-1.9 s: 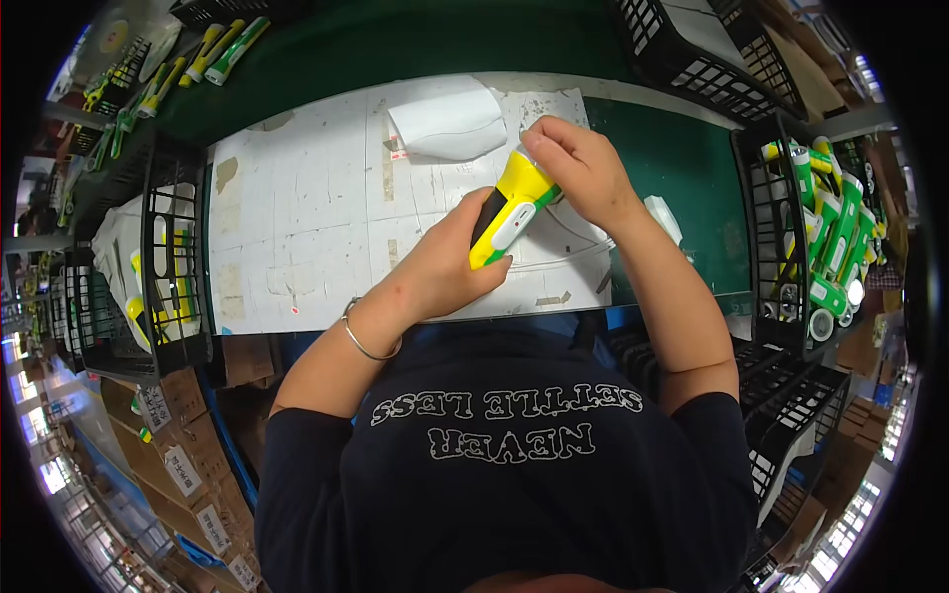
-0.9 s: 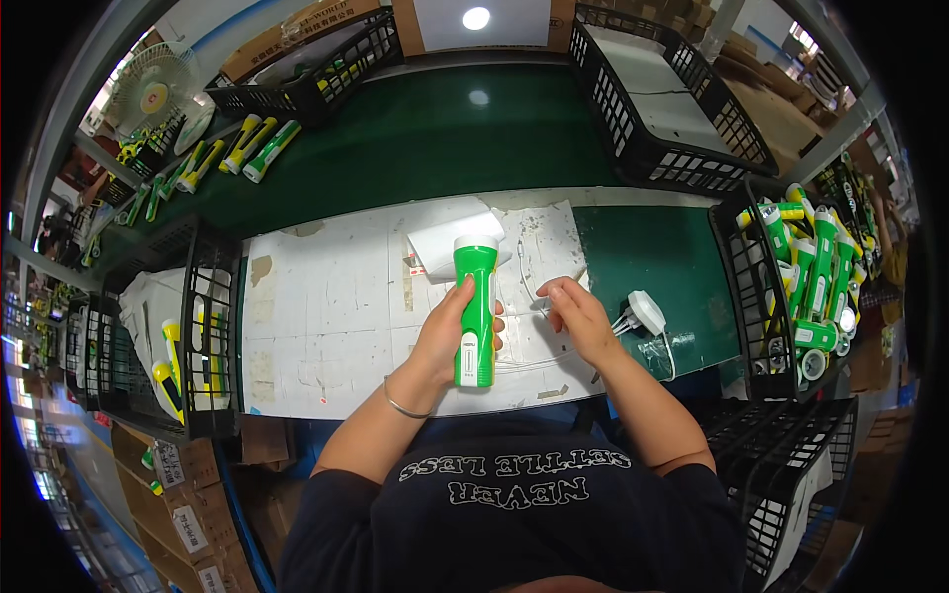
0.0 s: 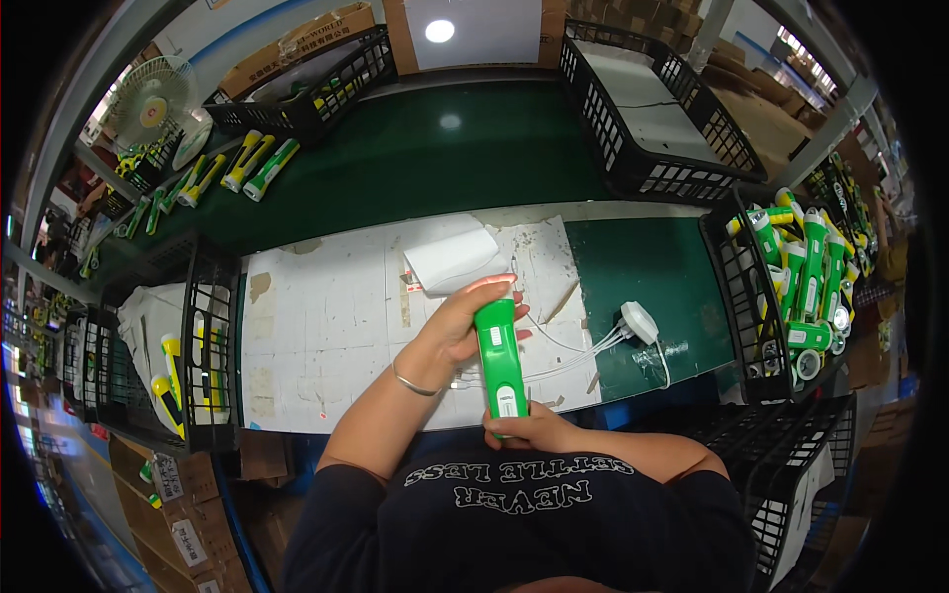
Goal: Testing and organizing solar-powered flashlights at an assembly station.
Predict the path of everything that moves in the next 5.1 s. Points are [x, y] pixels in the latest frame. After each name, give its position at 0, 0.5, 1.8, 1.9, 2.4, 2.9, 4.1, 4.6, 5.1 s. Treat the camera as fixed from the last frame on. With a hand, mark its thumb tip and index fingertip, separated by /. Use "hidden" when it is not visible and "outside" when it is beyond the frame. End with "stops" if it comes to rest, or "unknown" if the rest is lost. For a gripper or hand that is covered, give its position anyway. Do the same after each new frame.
green and yellow flashlight: [501, 360] [503, 358] [490, 327] [488, 329] [489, 335] [475, 336] [495, 328] [474, 345] [478, 339]
left hand: [503, 286]/[512, 282] [502, 290]/[521, 283] [432, 356]/[443, 315] [423, 359]/[433, 318] [448, 381]/[450, 330] [413, 376]/[411, 332] [487, 356]/[496, 321] [468, 309]/[495, 327] [464, 307]/[493, 326]
right hand: [487, 426]/[482, 429] [487, 424]/[492, 436] [545, 353]/[540, 285] [545, 355]/[539, 285] [541, 361]/[528, 283] [545, 357]/[534, 284] [556, 288]/[537, 273] [562, 297]/[538, 292] [520, 338]/[516, 339]

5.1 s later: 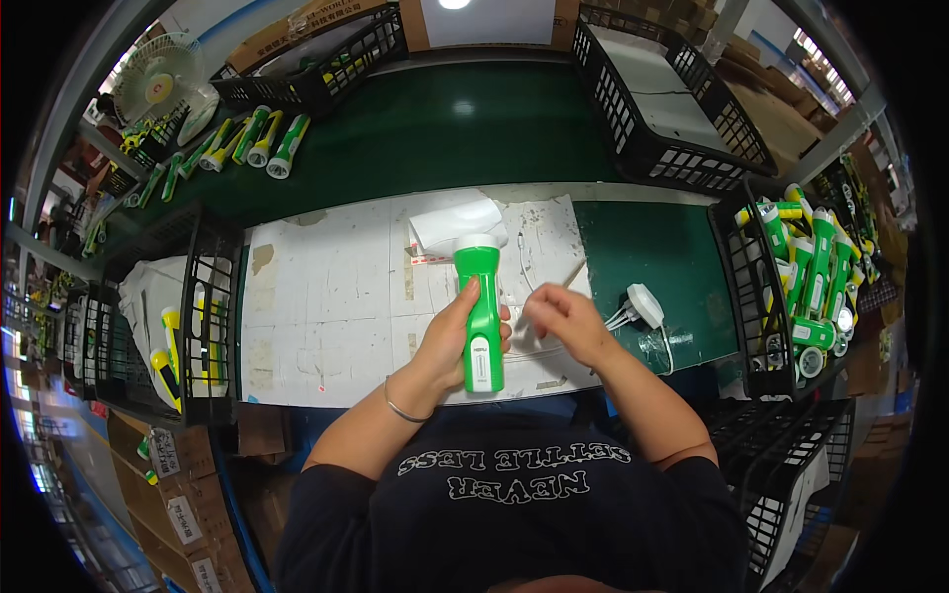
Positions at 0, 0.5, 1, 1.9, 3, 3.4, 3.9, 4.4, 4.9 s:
green and yellow flashlight: [480, 314] [493, 318] [520, 326] [525, 336] [520, 344] [523, 341] [527, 334] [525, 333] [496, 298]
left hand: [468, 282]/[497, 302] [485, 259]/[494, 240] [518, 255]/[535, 246] [513, 254]/[538, 247] [531, 269]/[542, 267] [524, 269]/[543, 266] [534, 307]/[545, 302] [532, 308]/[536, 298] [491, 327]/[491, 274]
right hand: [523, 315]/[519, 317] [496, 380]/[499, 377] [513, 381]/[508, 385] [517, 390]/[509, 398] [500, 395]/[504, 405] [507, 394]/[503, 396] [513, 385]/[508, 390] [512, 384]/[502, 382] [552, 326]/[543, 294]

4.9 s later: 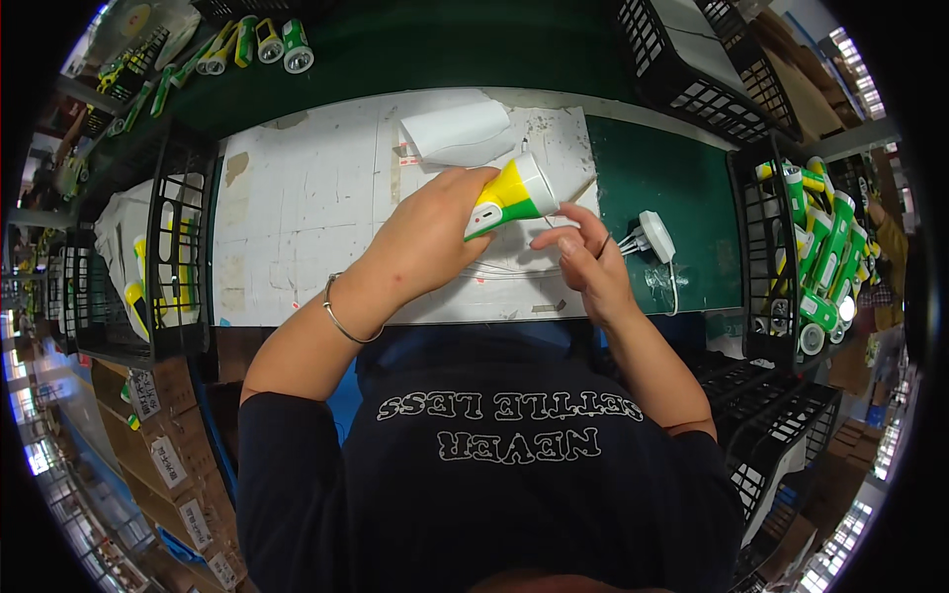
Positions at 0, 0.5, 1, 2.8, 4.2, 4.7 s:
green and yellow flashlight: [497, 203] [501, 210] [493, 224] [226, 98] hidden hidden
green and yellow flashlight: [295, 44] [295, 44] [295, 44] [295, 44] [332, 17] [486, 173]
thin metal pin tool: [603, 246] [634, 230] [610, 235] [694, 186] hidden hidden
left hand: [488, 236]/[492, 175] [422, 239]/[437, 190] [452, 262]/[461, 206] [220, 150]/[185, 123] [330, 19]/outside [477, 137]/[502, 151]
right hand: [559, 242]/[549, 206] [570, 233]/[573, 160] [550, 238]/[550, 172] [679, 165]/[648, 79] [563, 184]/[547, 154] [479, 241]/[474, 237]

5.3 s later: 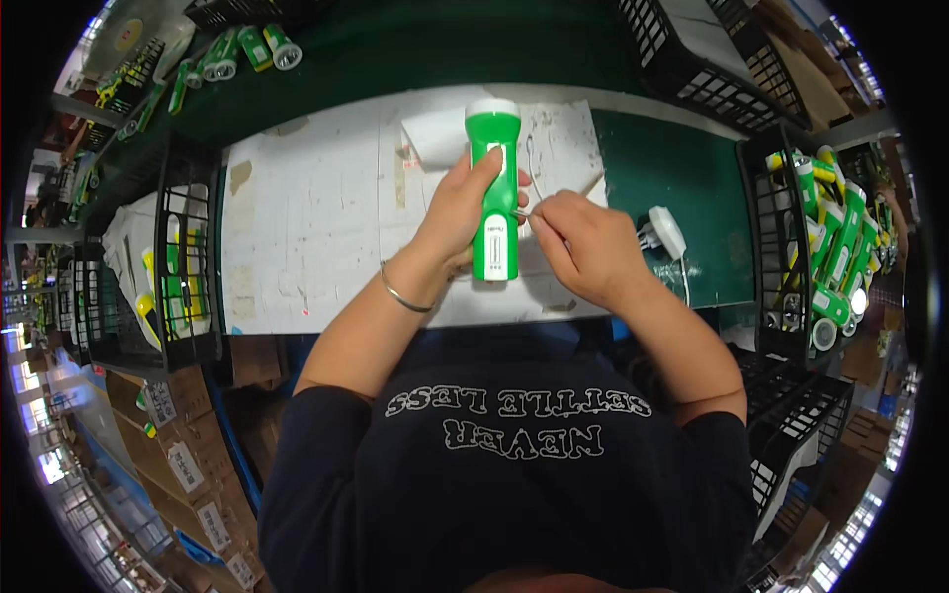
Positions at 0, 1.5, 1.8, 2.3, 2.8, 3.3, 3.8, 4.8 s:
green and yellow flashlight: [495, 190] [479, 218] [448, 207] [470, 193] [490, 179] [396, 144] [151, 267] hidden
green and yellow flashlight: [280, 46] [280, 46] [280, 46] [280, 46] [280, 46] [280, 46] [280, 46] [307, 34]
white charging cable: [534, 178] [534, 178] [532, 205] [550, 222] [547, 230] [549, 235] [529, 214] [524, 220]
left hand: [494, 153]/[511, 163] [428, 272]/[430, 228] [469, 235]/[457, 198] [495, 222]/[468, 176] [497, 221]/[473, 164] [419, 187]/[377, 144] [171, 268]/[160, 272] [336, 44]/[313, 19]
right hand: [539, 229]/[543, 224] [540, 234]/[521, 165] [516, 169]/[539, 153] [528, 186]/[527, 186] [524, 198]/[527, 204] [519, 216]/[527, 221] [543, 214]/[541, 202] [537, 233]/[538, 229]

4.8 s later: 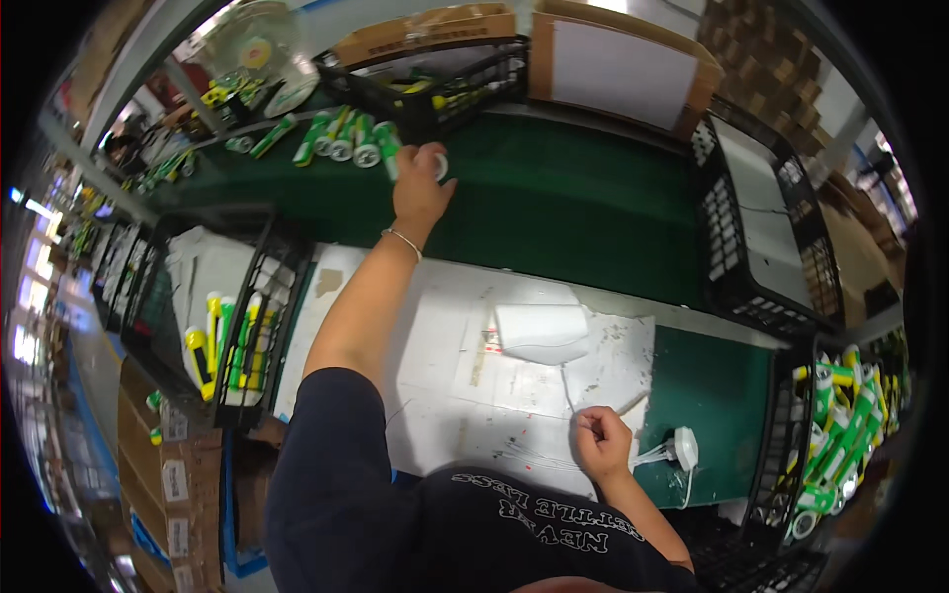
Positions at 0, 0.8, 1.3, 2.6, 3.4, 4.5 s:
green and yellow flashlight: [427, 157] [552, 407] [547, 427] [531, 429] [533, 445] [554, 408]
white charging cable: [572, 411] [591, 430] [585, 435] [581, 426] [581, 426] [589, 442]
thin metal pin tool: hidden hidden hidden [615, 391] hidden [596, 390]
left hand: [453, 183]/[439, 149] [548, 351]/[568, 363] [548, 360]/[570, 373] [540, 362]/[559, 375] [484, 453]/[494, 421] [527, 419]/[529, 373]
right hand: [580, 423]/[581, 420] [606, 439]/[609, 431] [585, 456]/[591, 442] [582, 391]/[602, 417] [575, 451]/[581, 389] [565, 404]/[567, 407]

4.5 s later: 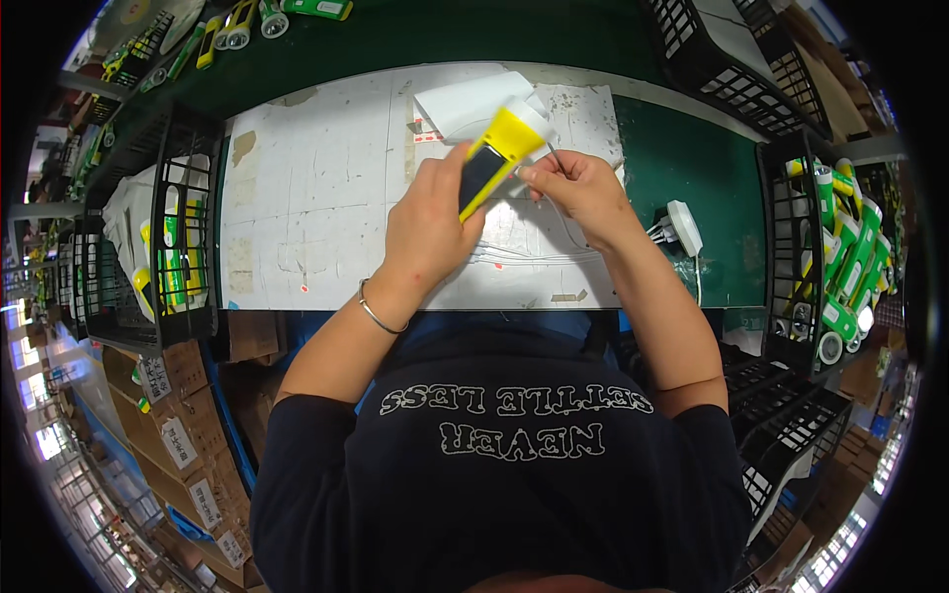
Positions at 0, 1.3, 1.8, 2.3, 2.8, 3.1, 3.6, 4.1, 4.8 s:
green and yellow flashlight: [317, 7] [317, 7] [290, 31] [358, 24] [493, 164] [487, 184] [504, 185] [492, 178] [469, 189]
white charging cable: [564, 222] [531, 205] [529, 204] [538, 205] [551, 211] [548, 220] stops
thin metal pin tool: [555, 157] hidden hidden hidden hidden hidden [523, 205] [505, 209] [548, 144]
left hand: [480, 210]/[466, 148] [322, 26]/[300, 11] [321, 44]/[302, 29] [348, 38]/[384, 42] [473, 117]/[518, 128] [479, 134]/[508, 149] [512, 139]/[519, 138] [483, 123]/[510, 131] [468, 133]/[502, 149]
right hand: [520, 178]/[525, 186] [549, 209]/[549, 204] [547, 208]/[547, 204] [551, 201]/[551, 197] [549, 196]/[550, 190] [569, 187]/[569, 182] [532, 218]/[549, 219] [514, 221]/[530, 222] [515, 155]/[551, 178]

